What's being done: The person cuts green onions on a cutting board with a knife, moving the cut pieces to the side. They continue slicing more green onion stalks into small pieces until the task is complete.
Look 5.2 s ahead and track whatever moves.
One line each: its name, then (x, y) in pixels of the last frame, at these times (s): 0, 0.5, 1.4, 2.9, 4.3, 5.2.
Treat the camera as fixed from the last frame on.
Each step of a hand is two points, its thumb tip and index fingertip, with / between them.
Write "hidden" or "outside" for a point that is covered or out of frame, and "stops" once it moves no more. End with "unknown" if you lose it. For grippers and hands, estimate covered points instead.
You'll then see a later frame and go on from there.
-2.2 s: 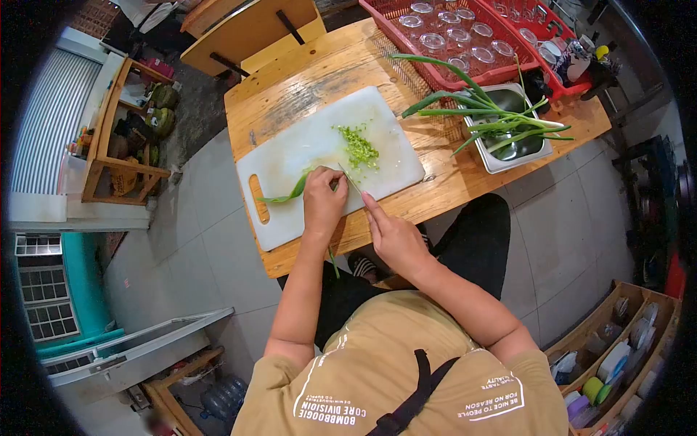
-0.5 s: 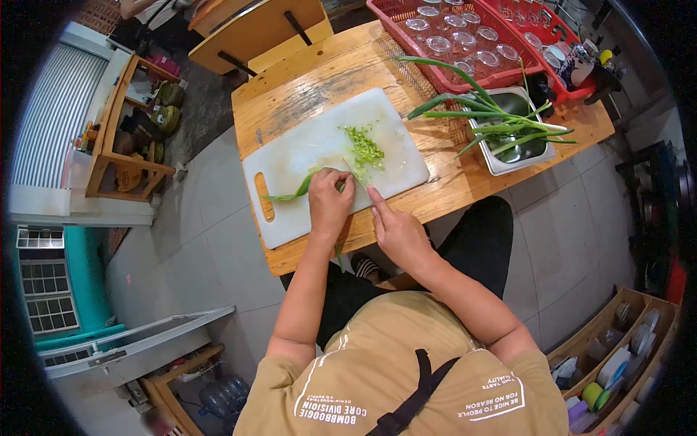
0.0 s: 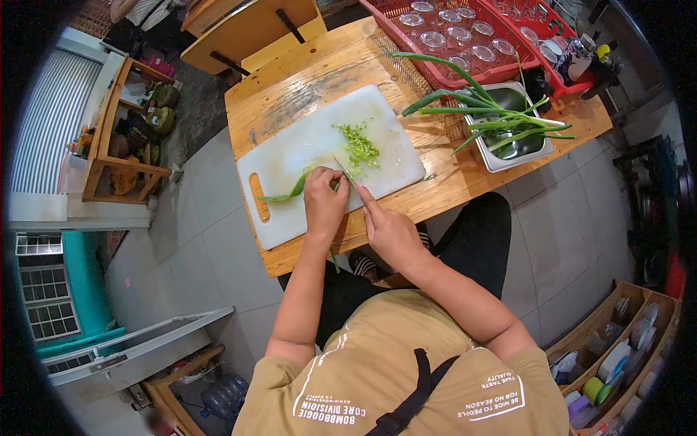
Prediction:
small kitchen knife: (355, 184) (358, 184) (355, 183) (366, 197) (355, 187) (366, 195)
right hand: (367, 212)/(363, 184) (368, 211)/(364, 182) (365, 209)/(361, 182) (376, 224)/(371, 194) (365, 212)/(361, 185) (376, 222)/(373, 193)

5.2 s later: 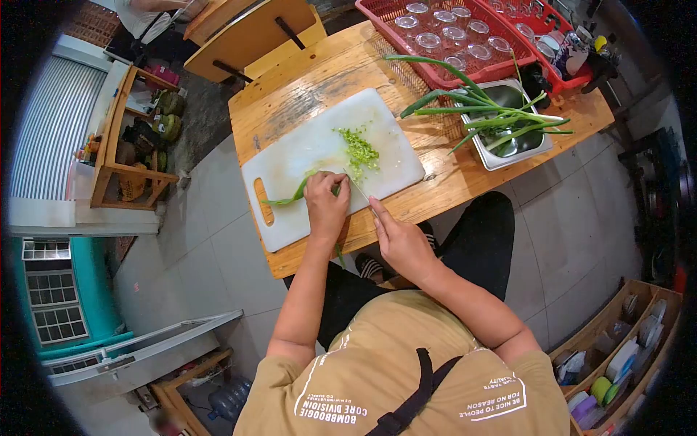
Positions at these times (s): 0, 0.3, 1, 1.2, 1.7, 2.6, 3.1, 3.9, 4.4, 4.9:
small kitchen knife: (366, 196) (368, 199) (364, 196) (365, 193) (360, 193) (368, 180) (365, 180) (360, 173) (364, 171) (358, 174)
right hand: (376, 223)/(373, 194) (377, 224)/(373, 196) (376, 223)/(370, 196) (377, 219)/(374, 190) (371, 220)/(368, 194) (379, 206)/(374, 180) (375, 206)/(368, 177) (376, 195)/(368, 171) stops

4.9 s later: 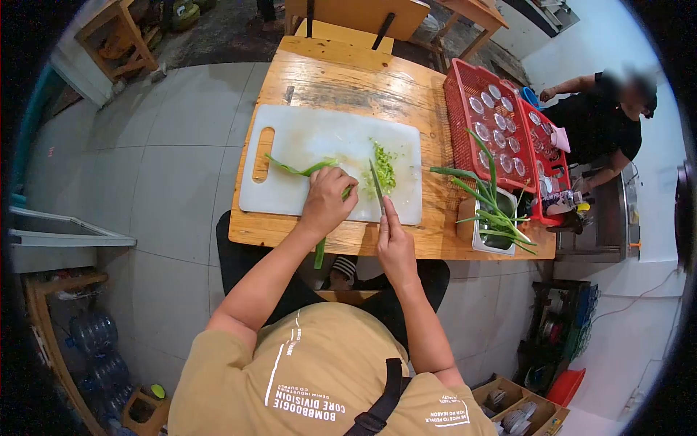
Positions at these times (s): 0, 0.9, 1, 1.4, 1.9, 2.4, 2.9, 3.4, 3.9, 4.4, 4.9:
small kitchen knife: (379, 192) (376, 196) (377, 195) (382, 191) (388, 187) (387, 188) (369, 203) (387, 188) (389, 204) (387, 214) (377, 199)
trimmed green onion stalk: (327, 228) (325, 227) (324, 227) (324, 219) (323, 217) (321, 213) (317, 219) (322, 223) (320, 219) stops
left hand: (354, 186)/(353, 182) (351, 189)/(353, 182) (350, 189)/(351, 183) (353, 181)/(356, 177) (353, 176)/(355, 174) (350, 172)/(354, 170) (344, 183)/(348, 176) (360, 193)/(375, 183) (365, 186)/(384, 179) (364, 171)/(371, 165) (344, 179)/(345, 173)
right hand: (380, 217)/(385, 192) (379, 221)/(382, 197) (378, 220)/(382, 196) (385, 213)/(388, 191) (390, 208)/(392, 188) (388, 207)/(391, 186) (373, 229)/(377, 205) (385, 221)/(393, 193) (387, 228)/(409, 202) (396, 237)/(400, 233) (385, 216)/(390, 214)

